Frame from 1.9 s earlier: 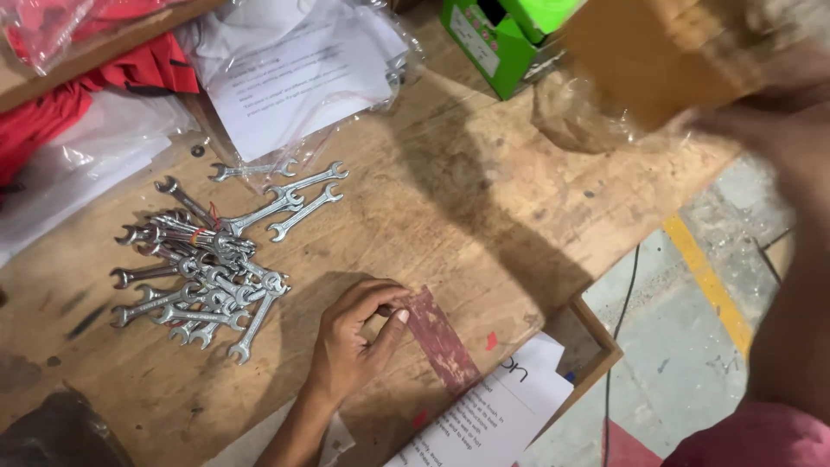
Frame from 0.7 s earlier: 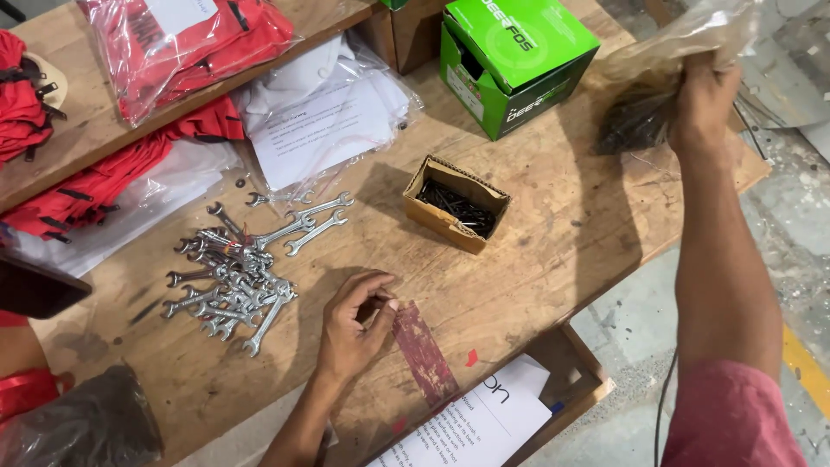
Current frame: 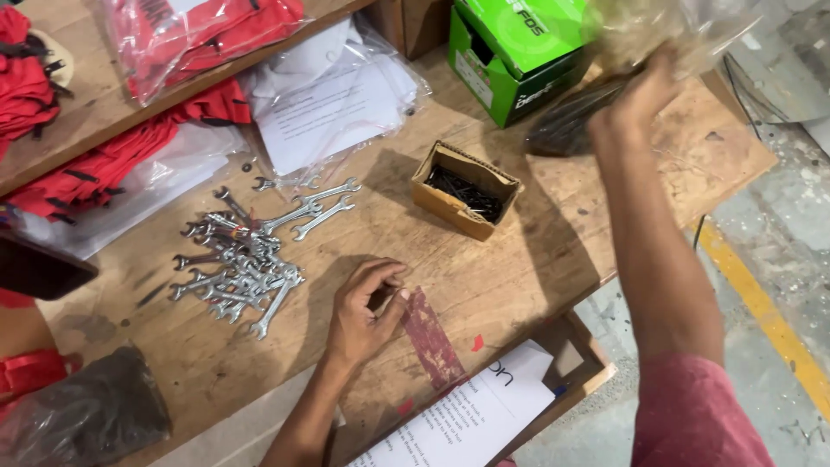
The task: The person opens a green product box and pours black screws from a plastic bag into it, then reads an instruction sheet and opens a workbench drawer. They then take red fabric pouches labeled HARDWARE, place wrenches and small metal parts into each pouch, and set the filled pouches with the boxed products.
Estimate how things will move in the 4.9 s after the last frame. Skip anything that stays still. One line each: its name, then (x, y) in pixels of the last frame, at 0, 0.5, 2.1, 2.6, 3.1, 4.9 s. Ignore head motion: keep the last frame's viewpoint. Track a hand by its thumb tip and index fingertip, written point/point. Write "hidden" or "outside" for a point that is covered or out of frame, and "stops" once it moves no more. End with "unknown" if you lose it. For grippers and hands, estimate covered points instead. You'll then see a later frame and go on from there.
large clear plastic bag of black screws: (622, 71) (532, 74) hidden hidden (348, 203) hidden
small plastic bag of dark gray parts: (93, 413) (93, 413) (93, 413) (123, 401) (121, 422) hidden
left hand: (404, 291)/(403, 267) (410, 294)/(408, 270) (306, 327)/(260, 313) (54, 434)/(33, 420) (68, 433)/(60, 426) (181, 428)/(174, 407)
right hand: (676, 40)/(668, 24) (483, 148)/(543, 79) unknown

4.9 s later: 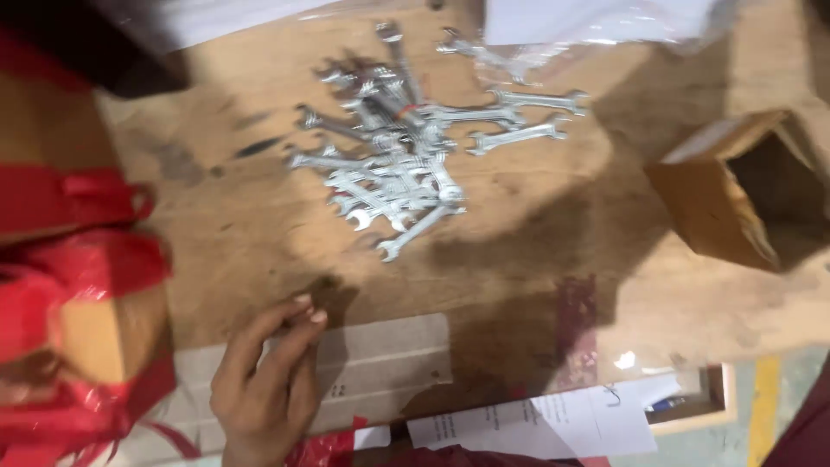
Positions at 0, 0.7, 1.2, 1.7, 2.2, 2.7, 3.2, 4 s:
pile of silver wrenches: (396, 143) (396, 143) (403, 181) (504, 145) (524, 183) (586, 211) stops
red HARDWARE pouch: hidden hidden hidden hidden hidden hidden (438, 224) (399, 321)
silver open-end wrench: (418, 230) (418, 230) (418, 230) (454, 208) (482, 216) stops
silver open-end wrench: hidden hidden hidden (451, 182) (470, 203) stops
left hand: (307, 331)/(316, 315) outside/(366, 451) outside outside outside/(352, 464) (335, 439)/(335, 427) (342, 423)/(283, 371) (324, 344)/(286, 276)

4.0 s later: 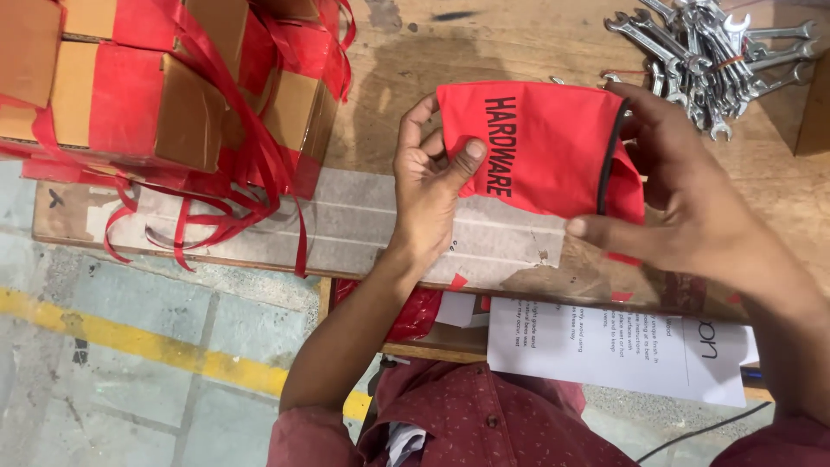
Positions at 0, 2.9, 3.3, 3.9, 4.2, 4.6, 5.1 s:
red HARDWARE pouch: (538, 149) hidden (651, 419) stops
red HARDWARE pouch: hidden outside (593, 178) (452, 221) (457, 217) stops
silver open-end wrench: (573, 147) (573, 147) (566, 144) (557, 140) (533, 131) (506, 194) (548, 195)
left hand: (481, 143)/(448, 95) outside (552, 146)/(564, 109) (489, 213)/(524, 188) (551, 178)/(533, 127) (541, 162)/(558, 170) (574, 185)/(585, 149)

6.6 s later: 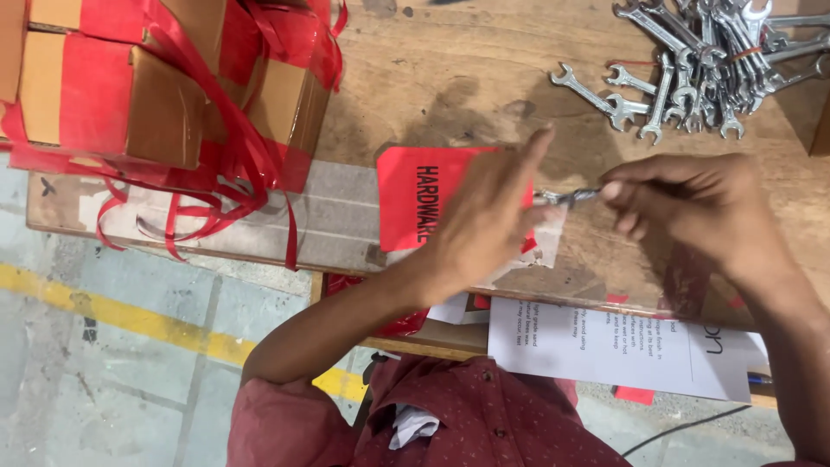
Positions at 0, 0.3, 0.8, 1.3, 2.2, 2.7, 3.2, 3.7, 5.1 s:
red HARDWARE pouch: (447, 198) (451, 196) (453, 196) (449, 192) (454, 200) (454, 186) (454, 186) (454, 186) (466, 184)
silver open-end wrench: (580, 196) (582, 179) (571, 178) (565, 180) (567, 187) (571, 185) (548, 194) (557, 205) hidden
small black hex key: (586, 195) (582, 177) (570, 174) (569, 174) (573, 193) (576, 193) (637, 180) (638, 198) hidden
left hand: (550, 207)/(538, 131) (513, 198)/(510, 140) (524, 203)/(509, 131) (492, 190)/(493, 132) (491, 192)/(487, 151) (527, 204)/(536, 167) (522, 221)/(502, 223) (530, 235)/(513, 229) (519, 178)/(521, 158)
right hand: (622, 202)/(605, 188) (620, 175)/(608, 164) (596, 173)/(584, 168) (594, 173)/(583, 167) (602, 192)/(617, 143) (601, 191)/(593, 152) (674, 189)/(658, 171) (639, 180)/(630, 180) (533, 193)/(521, 194)

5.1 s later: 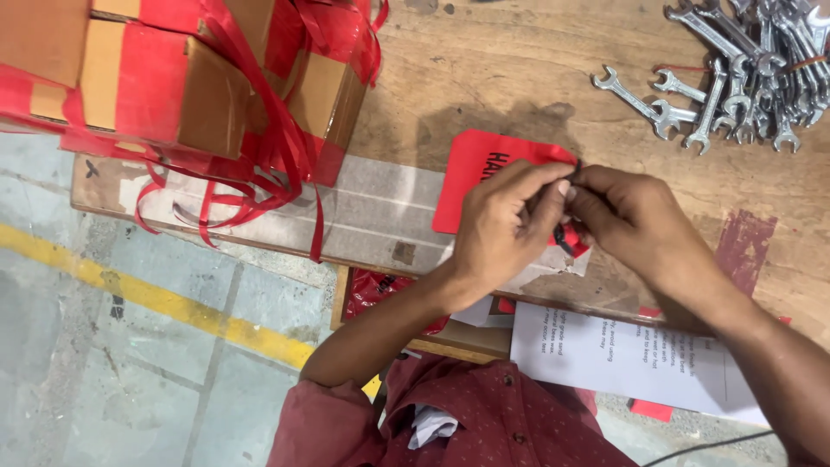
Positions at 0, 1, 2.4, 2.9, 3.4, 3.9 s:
red HARDWARE pouch: (508, 188) (589, 163) (371, 98) (351, 106) stops
silver open-end wrench: (634, 101) (634, 101) (634, 101) (633, 102) (599, 117) (597, 149)
left hand: (563, 185)/(567, 164) (549, 166)/(555, 133) (365, 105)/(319, 53) (416, 132)/(438, 125) (575, 164)/(598, 133) (593, 167)/(617, 125)
right hand: (573, 200)/(559, 201) (615, 239)/(599, 165) (671, 155)/(691, 88) (681, 147)/(679, 118) (607, 136)/(624, 117) (594, 166)/(618, 146)

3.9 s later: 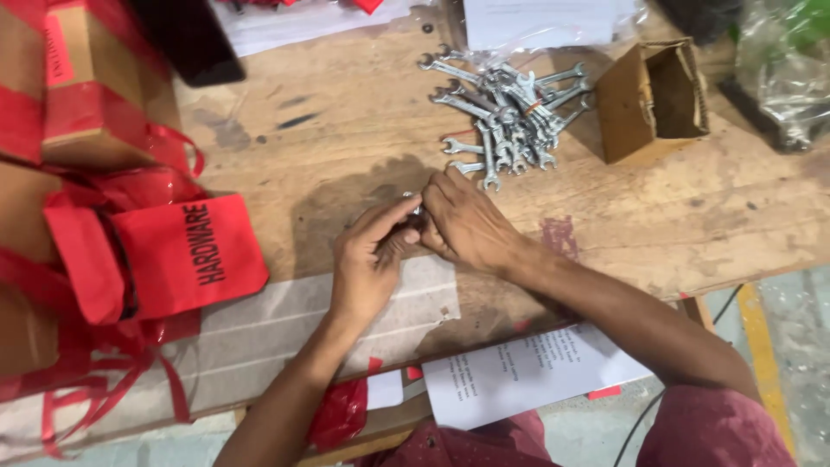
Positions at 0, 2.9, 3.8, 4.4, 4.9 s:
silver open-end wrench: (415, 214) (339, 353) (368, 317) (362, 269) (341, 282)
small black hex key: hidden hidden (364, 302) (343, 248) (333, 262)
left hand: (415, 231)/(414, 196) (387, 379)/(372, 315) (389, 308)/(353, 266) (370, 266)/(335, 236) (364, 271)/(334, 243)
right hand: (420, 227)/(431, 206) (626, 270)/(615, 273) (394, 355)/(363, 308) (477, 67)/(468, 48) (292, 10)/outside

